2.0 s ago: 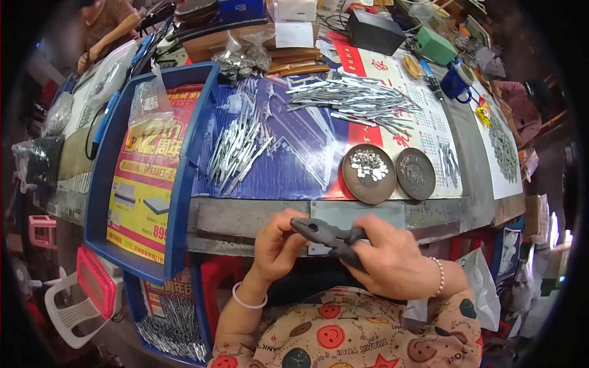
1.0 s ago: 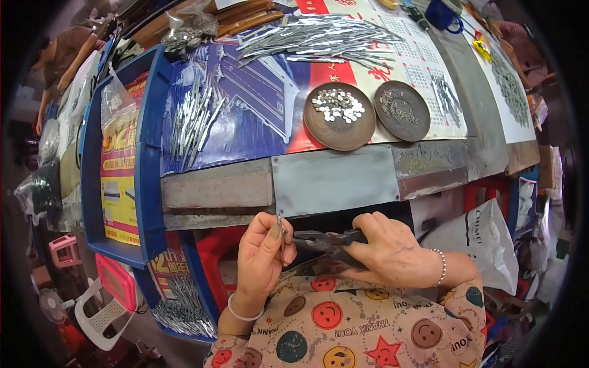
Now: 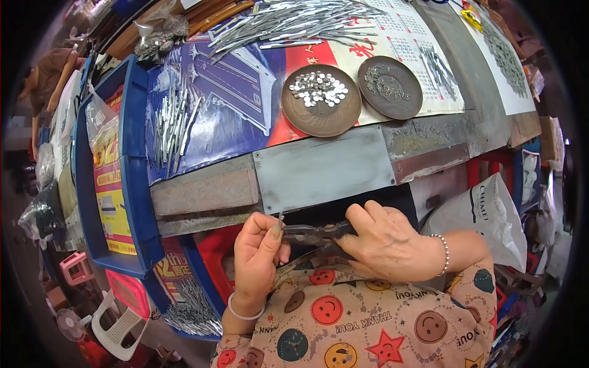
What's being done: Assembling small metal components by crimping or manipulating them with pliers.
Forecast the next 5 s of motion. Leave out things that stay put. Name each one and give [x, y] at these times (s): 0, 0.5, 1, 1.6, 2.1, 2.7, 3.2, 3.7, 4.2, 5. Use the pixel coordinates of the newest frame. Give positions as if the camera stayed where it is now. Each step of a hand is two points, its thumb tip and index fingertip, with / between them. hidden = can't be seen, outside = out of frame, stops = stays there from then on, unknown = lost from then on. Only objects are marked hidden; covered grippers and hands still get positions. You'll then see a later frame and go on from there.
dark-handled pliers: [324, 235] [321, 235] [323, 237] [338, 246] [300, 251] [220, 274] [213, 260] [278, 252] [277, 248] [306, 250]
thin silver metal piece: [281, 225] [277, 225] [282, 228] [222, 248] [183, 288] hidden hidden hidden hidden hidden
left hand: [276, 226]/[279, 229] [270, 223]/[273, 226] [278, 230]/[280, 233] [220, 255]/[221, 253] [187, 292]/[184, 290] [193, 271]/[209, 266] [216, 254]/[226, 251] [235, 261]/[256, 230] [290, 229]/[287, 222] [197, 137]/[191, 131]
right hand: [354, 258]/[357, 243] [348, 267]/[341, 243] [350, 263]/[344, 243] [360, 276]/[360, 260] [321, 273]/[320, 261] [258, 231]/[253, 217] [284, 247]/[275, 232] [302, 261]/[280, 230] [298, 262]/[281, 232] [317, 277]/[312, 267]

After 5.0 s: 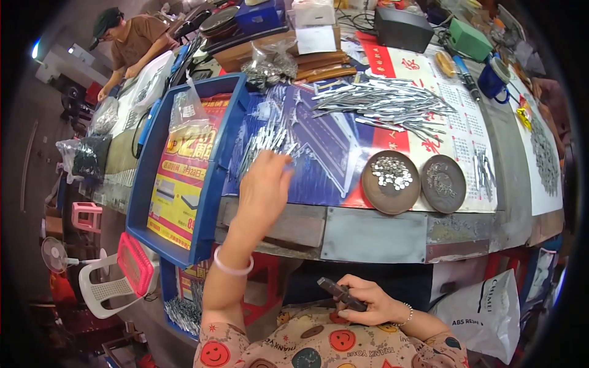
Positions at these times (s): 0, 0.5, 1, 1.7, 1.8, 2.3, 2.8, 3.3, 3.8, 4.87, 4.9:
dark-handled pliers: [341, 293] [347, 291] [347, 292] [368, 269] [367, 258] [348, 233] [344, 239] [358, 276] [360, 280] [354, 290] [357, 287]
thin silver metal piece: hidden [290, 140] [274, 169] [325, 230] [327, 233] [311, 221] [307, 225] [317, 253] [328, 263] stops
left hand: [289, 174]/[286, 167] [293, 161]/[293, 158] [273, 167]/[280, 151] [318, 232]/[320, 227] [323, 235]/[325, 229] [319, 232]/[321, 228] [315, 233]/[314, 230] [309, 255]/[314, 256] [323, 263]/[326, 264] stops
right hand: [341, 317]/[340, 308] [349, 312]/[348, 305] [347, 313]/[346, 306] [358, 289]/[370, 283] [358, 283]/[373, 274] [358, 262]/[361, 240] [359, 269]/[356, 247] [369, 306]/[373, 282] [377, 312]/[378, 287] [369, 326]/[364, 300] [369, 327]/[364, 299]

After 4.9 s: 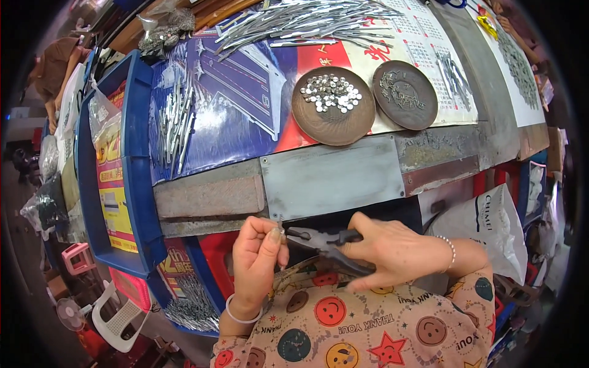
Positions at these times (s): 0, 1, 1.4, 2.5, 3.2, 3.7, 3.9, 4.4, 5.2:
dark-handled pliers: [328, 245] [320, 242] [321, 257] [305, 265] [327, 251] [322, 253] [320, 251] [320, 246] [325, 224]
thin silver metal piece: [280, 229] [280, 231] [264, 243] hidden hidden hidden hidden hidden hidden
thin silver metal piece: hidden hidden hidden hidden hidden [201, 134] [192, 127] [210, 198] [250, 200]
left hand: [275, 232]/[276, 234] [275, 233]/[277, 236] [260, 248]/[261, 249] [189, 290]/[188, 286] [194, 159]/[186, 159] [197, 148]/[189, 149] [195, 145]/[188, 145] [209, 216]/[210, 191] [247, 201]/[247, 195]
right hand: [356, 289]/[341, 257] [351, 262]/[349, 247] [345, 299]/[342, 276] [327, 287]/[328, 269] [347, 277]/[347, 258] [343, 279]/[343, 260] [339, 278]/[340, 260] [333, 277]/[336, 259] [335, 249]/[328, 230]

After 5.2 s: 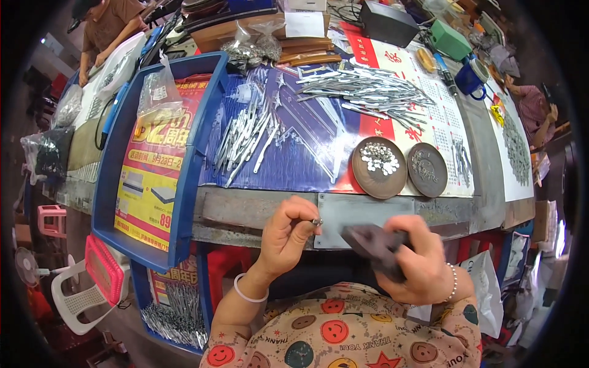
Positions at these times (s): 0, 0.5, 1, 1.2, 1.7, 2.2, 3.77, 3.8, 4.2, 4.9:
dark-handled pliers: [375, 247] [348, 238] [348, 263] [348, 265] [345, 264] [343, 265] [344, 281] [346, 280] [348, 273] [322, 285]
thin silver metal piece: [316, 223] [305, 216] [307, 242] [316, 247] [317, 249] [317, 250] [309, 255] [308, 255] [286, 265] [172, 290]
left hand: [313, 223]/[313, 218] [302, 220]/[301, 217] [301, 241]/[307, 244] [310, 246]/[313, 248] [312, 247]/[313, 248] [313, 250]/[314, 251] [303, 256]/[304, 257] [301, 257]/[304, 257] [281, 279]/[287, 264] [171, 289]/[170, 286]
right hand: [376, 268]/[382, 250] [364, 271]/[371, 257] [365, 290]/[364, 270] [367, 293]/[366, 272] [366, 294]/[365, 274] [367, 286]/[367, 273] [362, 320]/[339, 299] [363, 321]/[338, 297] [358, 304]/[350, 290] [339, 308]/[335, 295]

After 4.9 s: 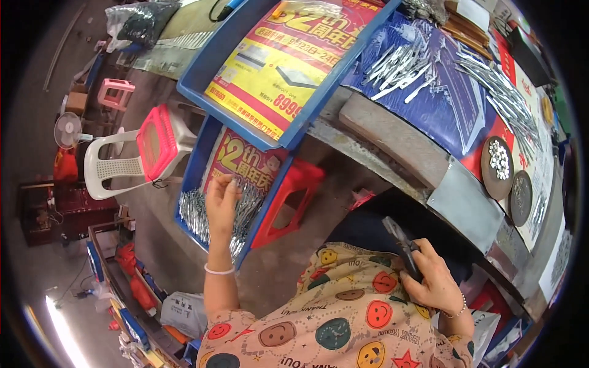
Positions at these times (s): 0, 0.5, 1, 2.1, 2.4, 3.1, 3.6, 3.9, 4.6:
dark-handled pliers: [402, 247] [399, 246] [402, 253] [408, 247] [435, 240] [494, 253] [467, 216] [442, 235] [436, 234]
thin silver metal piece: [421, 88] [421, 88] [421, 88] [408, 117] [439, 145] [451, 173] [445, 163] [431, 174] [429, 197]
left hand: [234, 182]/[233, 178] [225, 195]/[225, 193] [405, 139]/[411, 133] [404, 133]/[407, 110] [433, 152]/[441, 147] [444, 176]/[447, 169] [439, 164]/[438, 159] [423, 172]/[426, 178] [423, 193]/[423, 198]
right hand: [405, 277]/[408, 262] [399, 279]/[407, 263] [401, 285]/[406, 272] [404, 281]/[407, 265] [424, 274]/[427, 254] [474, 249]/[497, 238] [463, 251]/[481, 241] [441, 269]/[454, 252] [436, 272]/[447, 251]

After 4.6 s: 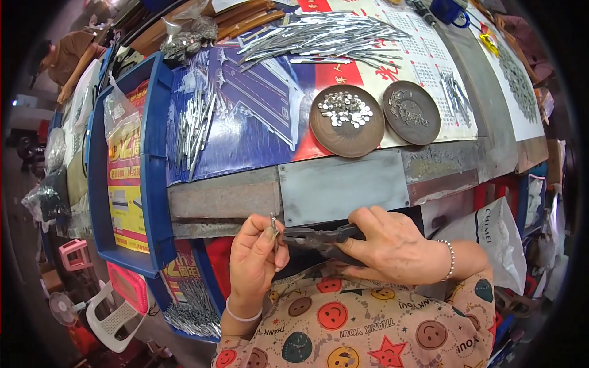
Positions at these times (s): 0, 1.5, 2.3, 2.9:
dark-handled pliers: [323, 240] [314, 243] [313, 245] [330, 261]
thin silver metal piece: [273, 230] [271, 230] [274, 231] [269, 243]
left hand: [266, 230]/[274, 230] [266, 232]/[270, 232] [267, 234]/[271, 234] [265, 248]/[266, 248]
right hand: [353, 269]/[347, 246] [345, 273]/[346, 253] [355, 266]/[348, 253] [354, 291]/[337, 278]

